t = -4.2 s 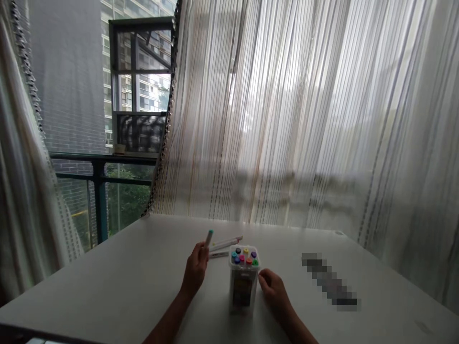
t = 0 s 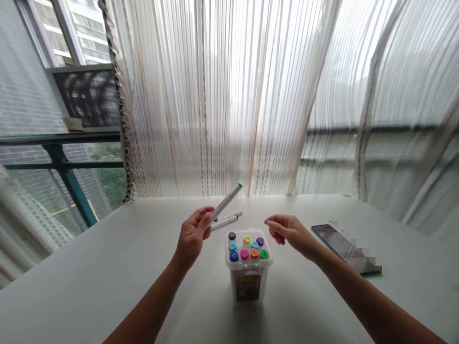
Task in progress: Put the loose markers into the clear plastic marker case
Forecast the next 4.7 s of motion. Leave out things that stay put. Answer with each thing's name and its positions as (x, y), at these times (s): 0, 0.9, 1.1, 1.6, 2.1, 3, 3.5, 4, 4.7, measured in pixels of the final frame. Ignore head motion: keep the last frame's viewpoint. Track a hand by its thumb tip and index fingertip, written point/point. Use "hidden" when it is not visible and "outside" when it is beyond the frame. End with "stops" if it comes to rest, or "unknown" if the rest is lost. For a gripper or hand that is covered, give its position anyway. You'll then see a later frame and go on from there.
white marker with dark green cap: (226, 203) (251, 214) (254, 214) (244, 235) (245, 239) (248, 247) stops
white marker with red cap: (224, 224) (224, 224) (224, 224) (224, 224) (224, 224) (224, 224) (225, 222) (261, 234) (287, 242)
clear plastic marker case: (247, 269) (249, 271) (250, 274) (248, 278) (247, 277) (249, 266) (247, 265) (248, 271) (248, 271)
left hand: (213, 213)/(215, 210) (240, 268)/(232, 235) (242, 270)/(234, 237) (240, 268)/(237, 240) (240, 267)/(234, 238) (214, 244)/(218, 236) (219, 225)/(222, 218) (247, 251)/(251, 246) (220, 234)/(229, 232)
right hand: (264, 221)/(265, 227) (246, 194)/(260, 202) (245, 194)/(260, 203) (236, 245)/(239, 244) (237, 242)/(243, 254) (258, 245)/(256, 238) (258, 246)/(255, 237) (262, 235)/(256, 236) (314, 227)/(309, 234)

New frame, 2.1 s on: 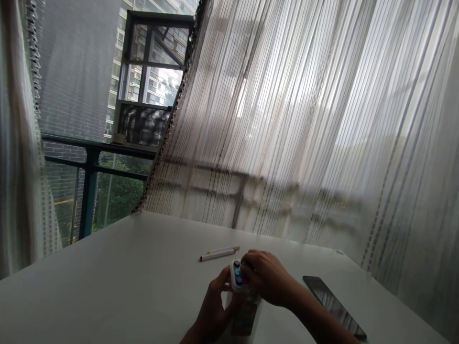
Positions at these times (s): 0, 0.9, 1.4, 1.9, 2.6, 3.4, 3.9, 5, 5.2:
white marker with red cap: (217, 255) (217, 255) (221, 254) (254, 273) (278, 285) (270, 287) (272, 287) (269, 281) (269, 280)
white marker with pale yellow cap: (224, 249) (224, 249) (226, 250) (240, 250) stops
left hand: (240, 291)/(236, 265) (211, 272)/(216, 266) (218, 254)/(221, 249) (245, 280)/(247, 278) (226, 259)/(231, 260) (241, 291)/(232, 254) (244, 289)/(236, 254) (249, 279)/(236, 252) (247, 281)/(235, 251)
right hand: (243, 265)/(245, 277) (253, 281)/(251, 274) (252, 282)/(250, 274) (258, 270)/(252, 271) (301, 269)/(296, 274) (296, 271)/(291, 276) (300, 271)/(295, 275) (302, 272)/(292, 272) (303, 272)/(293, 271)

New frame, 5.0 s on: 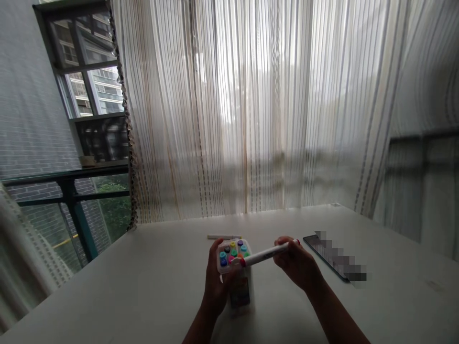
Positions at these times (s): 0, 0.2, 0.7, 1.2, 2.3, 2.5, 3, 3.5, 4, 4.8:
left hand: (235, 263)/(223, 239) (233, 266)/(222, 239) (231, 270)/(222, 241) (232, 264)/(224, 236) (232, 269)/(226, 247) (232, 269)/(227, 247) (230, 269)/(226, 246) (230, 269)/(225, 244) (231, 272)/(225, 244) (234, 272)/(226, 245)

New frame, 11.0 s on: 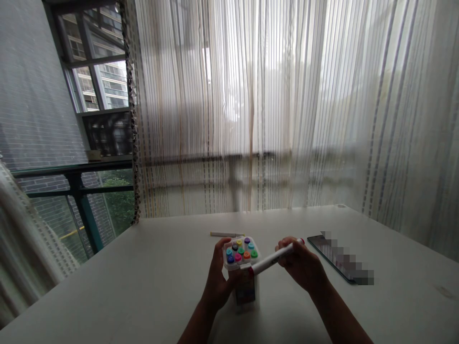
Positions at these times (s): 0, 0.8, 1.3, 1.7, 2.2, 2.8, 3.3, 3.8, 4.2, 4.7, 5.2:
white marker with red cap: (275, 257) (273, 247) (275, 256) (274, 258) (273, 251) (274, 252) (274, 262) (272, 253) (272, 254) (272, 260) (273, 260)

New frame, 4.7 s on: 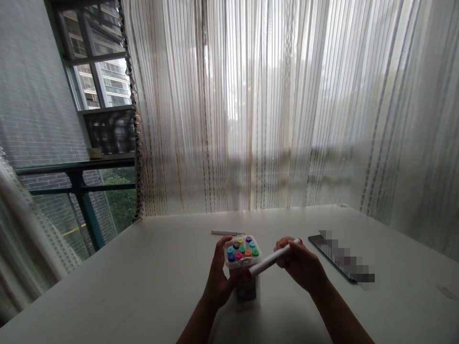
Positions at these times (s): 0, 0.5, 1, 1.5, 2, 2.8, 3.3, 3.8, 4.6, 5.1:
white marker with red cap: (273, 258) (274, 258) (273, 251) (273, 246) (275, 256) (273, 253) (273, 246) (273, 254) (273, 257) (273, 258)

